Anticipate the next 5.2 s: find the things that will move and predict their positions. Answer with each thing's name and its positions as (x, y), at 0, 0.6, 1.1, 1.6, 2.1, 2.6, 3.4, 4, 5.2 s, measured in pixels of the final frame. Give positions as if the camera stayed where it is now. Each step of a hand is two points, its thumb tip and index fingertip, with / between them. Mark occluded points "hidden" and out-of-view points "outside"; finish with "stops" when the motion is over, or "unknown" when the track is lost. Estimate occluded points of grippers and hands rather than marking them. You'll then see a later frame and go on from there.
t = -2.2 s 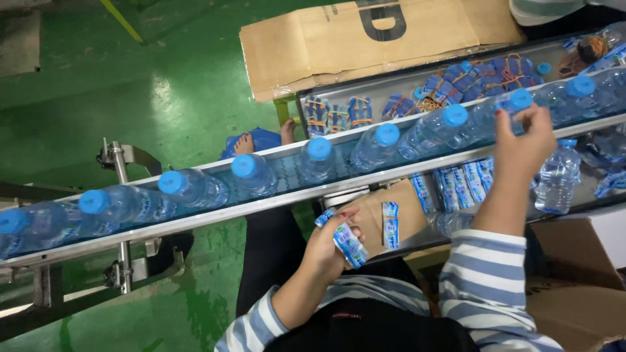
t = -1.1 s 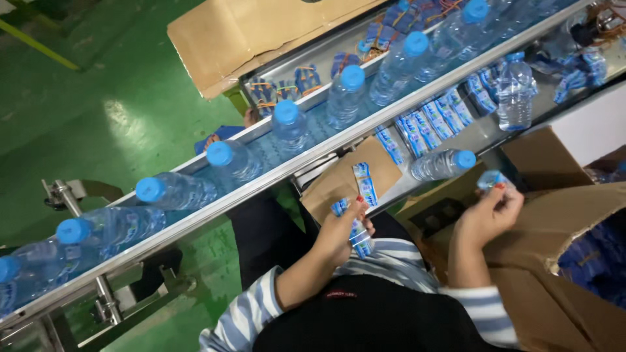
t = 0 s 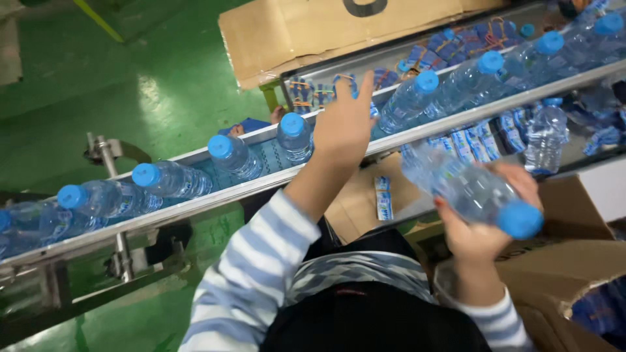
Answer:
stack of blue label sleeves: (370, 110) (272, 151) (316, 217) (306, 217) (299, 219) (278, 225) (307, 222) (321, 212) (344, 189)
clear bottle with blue cap: (472, 192) (317, 134) (275, 153) (275, 153) (275, 153) (275, 153) (275, 153) hidden hidden
blue label sleeve: hidden hidden hidden (307, 215) (242, 141) (184, 157) (184, 157) (184, 157) hidden
left hand: (375, 118)/(369, 76) (294, 143)/(281, 134) (305, 185)/(320, 181) (307, 191)/(309, 196) (284, 198)/(302, 194) (277, 204)/(276, 206) (305, 206)/(313, 202) (328, 191)/(325, 205) (355, 182)/(350, 200)
right hand: (439, 201)/(508, 175) (308, 170)/(327, 106) (335, 213)/(335, 187) (327, 211)/(323, 207) (282, 152)/(306, 123) (265, 201)/(278, 150) (459, 86)/(460, 91) (365, 148)/(403, 112) (422, 151)/(421, 142)

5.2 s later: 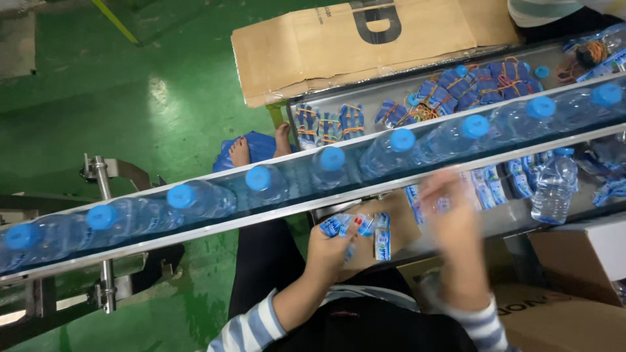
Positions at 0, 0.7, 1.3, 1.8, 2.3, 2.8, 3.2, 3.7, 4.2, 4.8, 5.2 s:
stack of blue label sleeves: (344, 228) (344, 246) (329, 254) (326, 269) (341, 264) (317, 269) (286, 271) (265, 274) (249, 280) (281, 263) (301, 263)
blue label sleeve: hidden hidden hidden hidden hidden hidden hidden hidden hidden (305, 257) (397, 209)
left hand: (357, 222)/(349, 240) (346, 223)/(366, 221) (333, 240)/(344, 233) (333, 252)/(342, 246) (343, 234)/(354, 241) (309, 245)/(320, 245) (276, 254)/(282, 247) (263, 258)/(262, 253) (249, 263)/(255, 258) (288, 244)/(284, 243) (305, 237)/(307, 241)
right hand: (429, 200)/(428, 192) (560, 149)/(551, 146) (483, 188)/(480, 186) (426, 220)/(426, 212) (380, 247)/(380, 246) (321, 282)/(328, 257) (293, 270)/(295, 253) (278, 265)/(275, 261) (261, 276)/(262, 274) (307, 268)/(305, 262) (412, 206)/(410, 209)

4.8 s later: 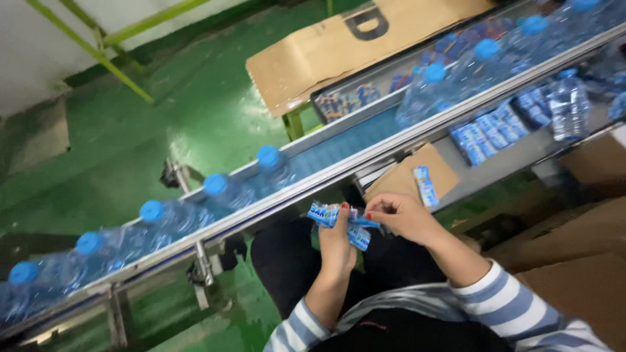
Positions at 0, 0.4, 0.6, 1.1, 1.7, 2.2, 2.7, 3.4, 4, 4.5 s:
stack of blue label sleeves: (340, 224) (359, 219) (356, 231) (362, 216) (361, 221) (373, 215) (380, 209) (375, 204) (383, 205) (385, 203)
blue label sleeve: (360, 219) (436, 154) (480, 61) (398, 108) (354, 137) (354, 137) (354, 137) (354, 137) (354, 137) hidden
blue label sleeve: hidden hidden hidden hidden hidden hidden (439, 88) (383, 127) stops
blue label sleeve: hidden hidden hidden hidden hidden hidden hidden hidden (542, 52) (463, 78)
left hand: (344, 205)/(340, 207) (358, 195)/(361, 200) (354, 220)/(352, 219) (360, 204)/(361, 204) (364, 207)/(364, 203) (379, 198)/(380, 198) (368, 186)/(375, 181) (379, 181)/(376, 182) (372, 185)/(381, 180) (374, 184)/(383, 177)
right hand: (369, 216)/(365, 212) (451, 142)/(449, 146) (488, 66)/(481, 74) (391, 112)/(412, 73) (379, 217)/(375, 204) (393, 204)/(392, 203) (441, 85)/(457, 91) (394, 198)/(390, 190) (554, 52)/(540, 61) (441, 92)/(483, 52)

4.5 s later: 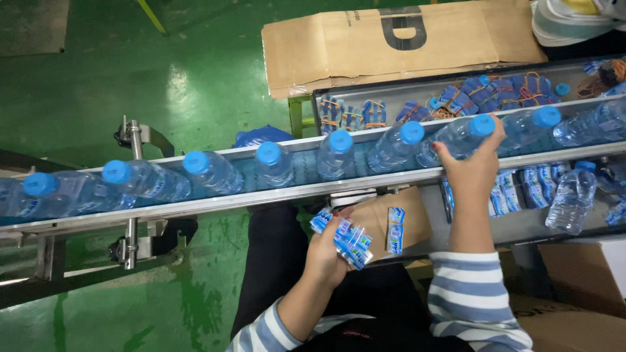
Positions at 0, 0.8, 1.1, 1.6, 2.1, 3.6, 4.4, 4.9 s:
stack of blue label sleeves: (343, 239) (327, 321) (328, 315) (320, 258) (322, 279) (324, 234) (306, 235) (287, 233)
blue label sleeve: hidden hidden hidden hidden hidden (342, 238) (326, 156) (287, 167)
left hand: (338, 216)/(351, 210) (337, 328)/(323, 332) (326, 322)/(324, 318) (311, 258)/(316, 249) (320, 281)/(325, 269) (332, 218)/(332, 220) (299, 213)/(311, 207) (285, 214)/(284, 212)
right hand: (436, 144)/(492, 117) (383, 228)/(401, 205) (385, 241)/(380, 220) (371, 247)/(364, 225) (451, 218)/(462, 213) (345, 239)/(349, 232) (301, 168)/(335, 137) (276, 217)/(301, 173)

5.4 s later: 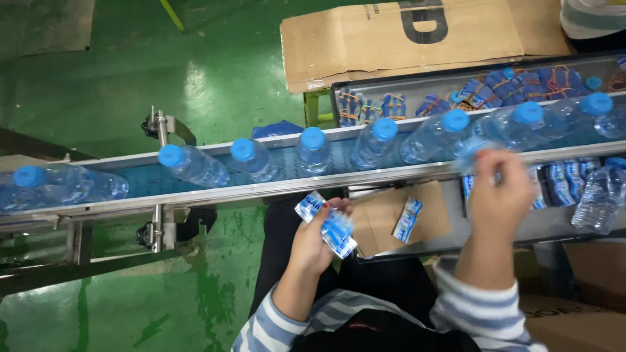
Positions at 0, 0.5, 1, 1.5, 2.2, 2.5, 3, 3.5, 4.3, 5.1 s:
stack of blue label sleeves: (328, 225) (334, 222) (322, 229) (328, 238) (380, 228) (379, 239) (357, 252) (442, 151) (386, 119) (321, 246)
blue label sleeve: (476, 154) (397, 139) (345, 150) hidden hidden hidden hidden hidden hidden hidden
blue label sleeve: hidden hidden hidden hidden (446, 222) (410, 233) (397, 250) (495, 140) (445, 119) (362, 144)
left hand: (328, 205)/(339, 202) (336, 203)/(347, 199) (329, 213)/(332, 209) (334, 221)/(336, 221) (404, 238)/(397, 224) (408, 252)/(402, 244) (377, 260)/(373, 259) (472, 132)/(466, 146) (413, 104)/(407, 112) (327, 227)/(339, 226)
right hand: (490, 154)/(478, 160) (382, 146)/(424, 108) (417, 197)/(445, 178) (502, 202)/(521, 204) (439, 221)/(454, 200) (414, 236)/(407, 211) (415, 239)/(408, 223) (521, 131)/(534, 133) (429, 128)/(460, 107) (347, 158)/(376, 109)

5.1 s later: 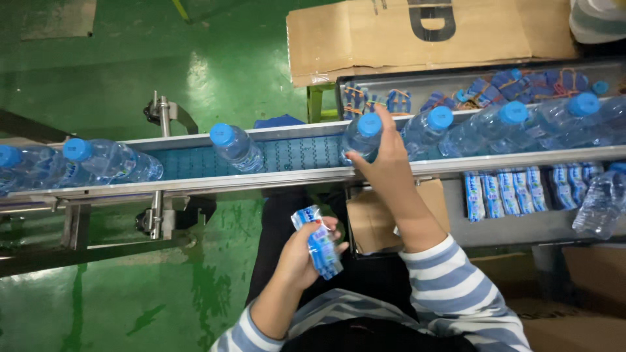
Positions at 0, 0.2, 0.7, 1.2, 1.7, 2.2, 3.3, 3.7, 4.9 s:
stack of blue label sleeves: (318, 242) (320, 237) (338, 233) (334, 227) (316, 229) (298, 224) (315, 225) (300, 228) (304, 222)
blue label sleeve: (362, 141) (341, 145) (341, 145) (341, 145) (341, 145) (341, 145) hidden hidden hidden
blue label sleeve: hidden hidden (357, 235) (390, 108) (337, 144) (294, 153) hidden hidden hidden
blue label sleeve: hidden hidden hidden hidden hidden (323, 221) (316, 144) (281, 152) hidden
left hand: (324, 223)/(336, 222) (325, 215)/(332, 212) (351, 217)/(348, 222) (335, 212)/(344, 205) (315, 215)/(326, 203) (317, 210)/(316, 204) (314, 204)/(323, 198) (299, 206)/(305, 199) (301, 201)/(306, 196)
right hand: (347, 154)/(378, 106) (331, 177)/(372, 117) (363, 229)/(362, 225) (389, 125)/(396, 130) (318, 150)/(346, 105) (318, 220)/(321, 210) (303, 152)/(326, 95) (266, 174)/(282, 108) (291, 179)/(321, 124)

